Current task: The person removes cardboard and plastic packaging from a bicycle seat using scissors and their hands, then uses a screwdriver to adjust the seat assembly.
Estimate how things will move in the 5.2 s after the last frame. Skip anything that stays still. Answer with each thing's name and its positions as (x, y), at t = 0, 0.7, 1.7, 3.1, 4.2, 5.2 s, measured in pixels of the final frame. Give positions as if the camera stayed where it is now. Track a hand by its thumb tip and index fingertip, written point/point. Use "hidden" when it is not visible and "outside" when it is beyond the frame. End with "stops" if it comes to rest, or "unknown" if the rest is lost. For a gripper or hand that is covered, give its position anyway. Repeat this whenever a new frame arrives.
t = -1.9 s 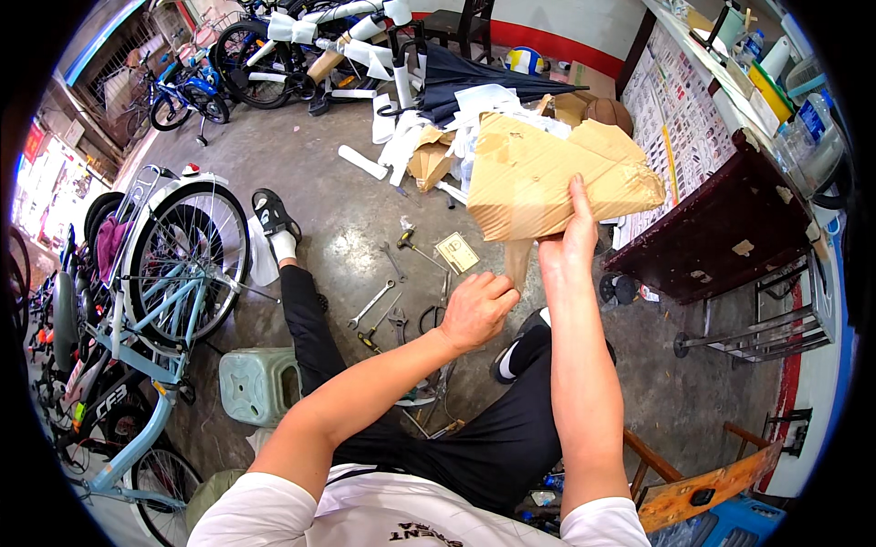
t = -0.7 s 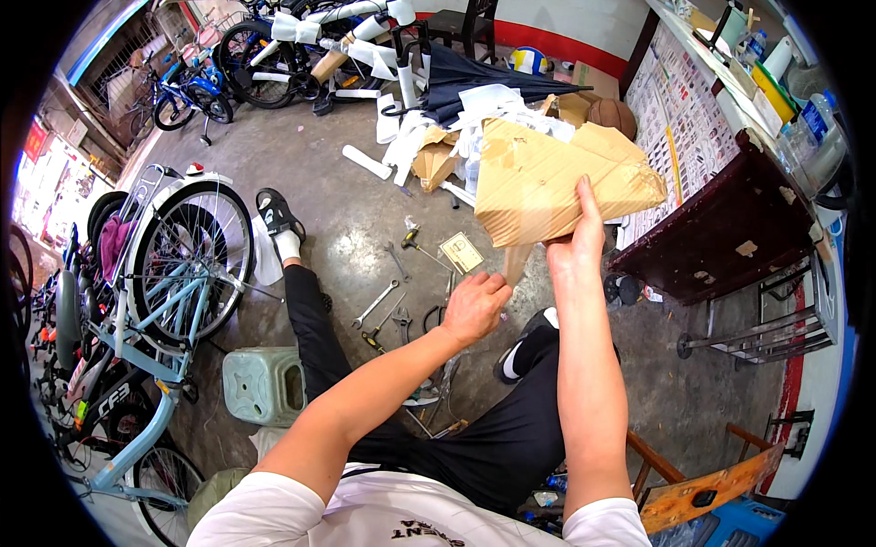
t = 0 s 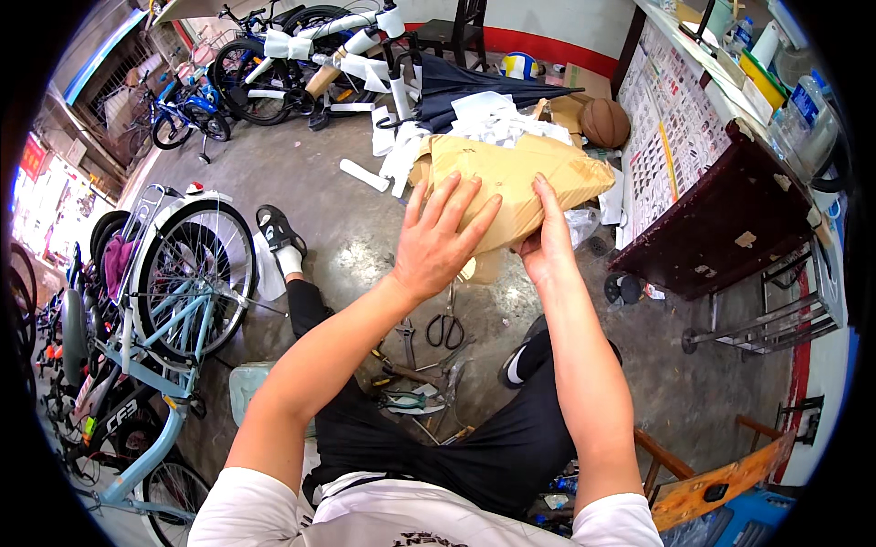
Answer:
brown cardboard wrapping: (513, 181) (444, 172) (469, 266) (482, 261) (492, 232) (488, 219)
black bicycle seat with post: hidden (508, 195) (539, 194) (557, 192) (567, 183) (556, 211)
clear plastic sleeve: hidden (545, 205) (555, 187) (570, 183) (568, 174) (559, 214)
left hand: (475, 240)/(496, 199) (421, 215)/(416, 200) (423, 230)/(409, 209) (401, 239)/(416, 232) (489, 236)/(489, 231) (473, 187)/(475, 185)
right hand: (542, 178)/(527, 182) (460, 268)/(487, 283) (506, 197)/(523, 167) (534, 187)/(550, 165) (532, 179)/(553, 169) (506, 215)/(532, 169)

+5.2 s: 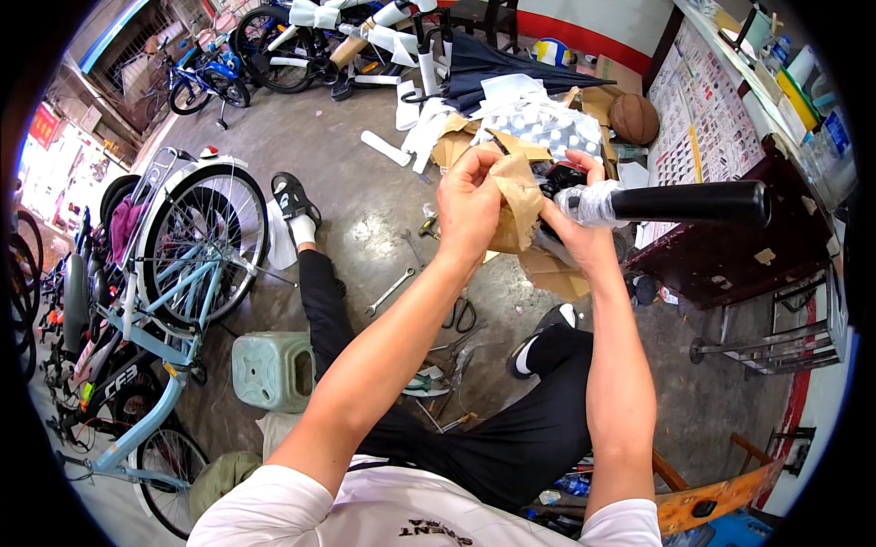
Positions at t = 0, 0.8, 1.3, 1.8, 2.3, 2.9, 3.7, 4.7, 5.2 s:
brown cardboard wrapping: (517, 202) (513, 170) (511, 170) (544, 148) (512, 129) (471, 167) (453, 162) (407, 183) (405, 179)
black bicycle seat with post: (589, 201) (616, 200) (622, 210) (650, 212) (604, 193) hidden hidden hidden hidden
clear plastic sleeve: (591, 205) (635, 210) (643, 227) (674, 230) (625, 219) hidden hidden hidden hidden
left hand: (505, 167)/(508, 165) (530, 226)/(548, 213) (536, 239)/(556, 226) (490, 210)/(471, 192) (515, 146)/(492, 122) (468, 226)/(485, 189) (440, 169)/(444, 164) (405, 190)/(404, 187) (405, 188)/(402, 183)
right hand: (537, 200)/(568, 155) (571, 177)/(603, 155) (577, 187)/(609, 164) (615, 178)/(643, 163) (577, 172)/(575, 168) (541, 184)/(507, 183) (516, 182)/(506, 175) (463, 246)/(469, 220) (459, 242)/(464, 221)

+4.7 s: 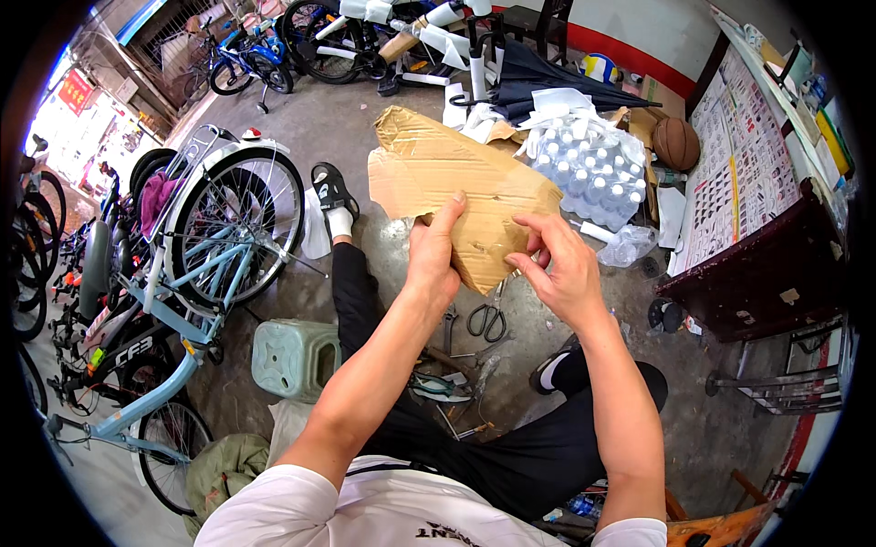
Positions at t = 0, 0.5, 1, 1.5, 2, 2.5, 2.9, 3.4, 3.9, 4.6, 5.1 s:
brown cardboard wrapping: (463, 189) (461, 184) (458, 187) (463, 197) (466, 213) (465, 209) (467, 204) (467, 210) (470, 211) (463, 209) (462, 207)
left hand: (460, 195)/(456, 192) (460, 194)/(454, 188) (461, 198)/(450, 189) (468, 207)/(455, 198) (477, 222)/(470, 212) (479, 223)/(469, 210) (480, 220)/(468, 208) (474, 222)/(467, 213) (485, 230)/(470, 217) (464, 216)/(460, 211) (448, 210)/(452, 208)
right hand: (514, 258)/(522, 234) (510, 254)/(517, 234) (506, 265)/(506, 241) (506, 271)/(506, 256) (511, 282)/(512, 263) (510, 282)/(513, 272) (507, 277)/(511, 272) (513, 275)/(515, 259) (504, 285)/(513, 276) (516, 281)/(516, 273) (508, 298)/(499, 248)

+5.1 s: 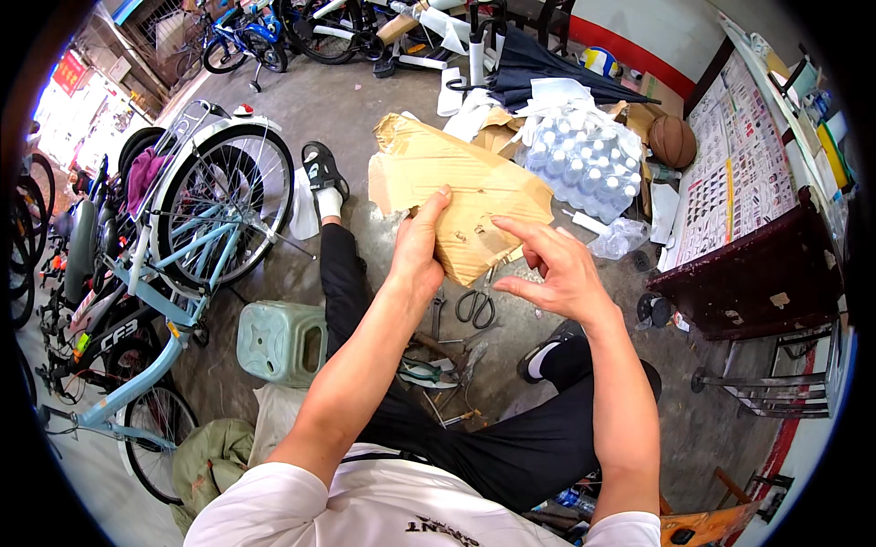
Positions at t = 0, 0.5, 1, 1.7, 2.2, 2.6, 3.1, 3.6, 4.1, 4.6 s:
brown cardboard wrapping: (460, 189) (462, 200) (464, 212) (469, 180) (552, 132) (582, 116) (603, 116) (530, 187) (511, 201) (578, 196)
black bicycle seat with post: hidden hidden (502, 278) (517, 231) (545, 267) (564, 294) (576, 253) (628, 201) (655, 191) (647, 178)
left hand: (446, 191)/(449, 190) (434, 193)/(450, 195) (425, 210)/(450, 220) (416, 181)/(453, 186) (433, 141)/(523, 164) (571, 175)/(590, 198) (541, 181)/(527, 192) (522, 227)/(521, 208) (503, 256)/(509, 256) (509, 232)/(473, 210)
right hand: (505, 283)/(499, 232) (534, 262)/(528, 252) (541, 246)/(535, 239) (544, 246)/(556, 197) (529, 224)/(534, 207) (559, 206)/(552, 202) (559, 210)/(562, 217) (598, 203)/(596, 221) (612, 213)/(615, 216) (621, 210)/(623, 205)

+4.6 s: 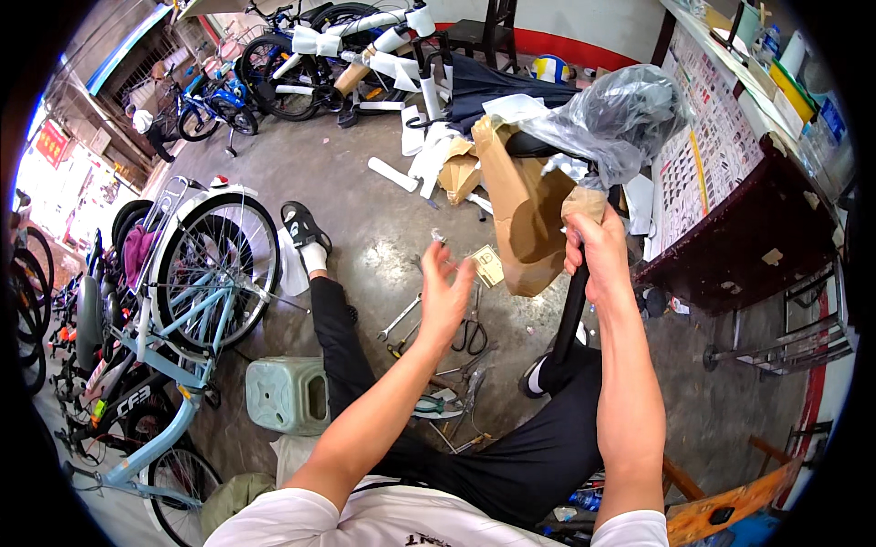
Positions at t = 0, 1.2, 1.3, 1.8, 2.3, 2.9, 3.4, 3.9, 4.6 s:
brown cardboard wrapping: (527, 212) (446, 209) (417, 179) (344, 180) (470, 271) (564, 103) stops
black bicycle seat with post: (591, 178) (571, 205) (565, 205) (604, 191) (653, 216) (659, 203) (571, 162) (494, 189) (553, 185)
clear plastic sleeve: hidden (579, 215) (574, 216) (607, 202) (655, 228) (658, 217) (560, 200) (470, 270) (509, 256)
left hand: (471, 260)/(437, 244) (387, 216)/(390, 208) (356, 189)/(355, 187) (341, 225)/(341, 226) (449, 283)/(445, 311) (569, 204)/(572, 218) (553, 293)/(553, 299) (484, 314)/(475, 325) (493, 294)/(481, 283)
right hand: (571, 215)/(573, 210) (561, 216)/(565, 225) (557, 217)/(561, 228) (600, 205)/(600, 211) (650, 232)/(646, 237) (648, 222)/(648, 225) (541, 211)/(552, 207) (500, 208)/(486, 226) (539, 194)/(525, 203)

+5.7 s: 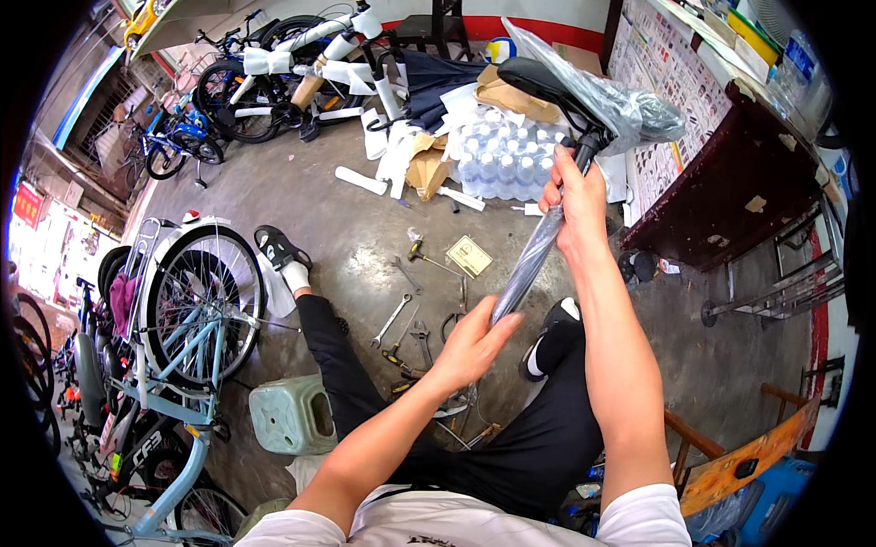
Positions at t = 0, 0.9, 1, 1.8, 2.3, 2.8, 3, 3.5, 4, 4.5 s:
black bicycle seat with post: (589, 141) (598, 147) (593, 147) (595, 148) (595, 151) (609, 150) (643, 155) (635, 159) (637, 173) (582, 161)
clear plastic sleeve: (530, 263) (548, 251) (545, 251) (539, 265) (535, 276) (525, 288) (470, 296) (490, 158) (518, 75) (522, 78)
left hand: (514, 317)/(511, 319) (540, 280)/(539, 293) (535, 283)/(541, 296) (530, 319)/(517, 305) (517, 332)/(508, 312) (461, 348)/(470, 334) (400, 326)/(409, 322) (464, 165)/(468, 174) (494, 78)/(489, 88) (459, 132)/(449, 127)
right hand: (559, 148)/(562, 159) (571, 150)/(574, 162) (568, 150)/(571, 162) (567, 146)/(572, 159) (568, 148)/(573, 162) (585, 144)/(586, 157) (616, 149)/(618, 161) (614, 166)/(614, 178) (615, 182)/(618, 193) (579, 173)/(574, 191)

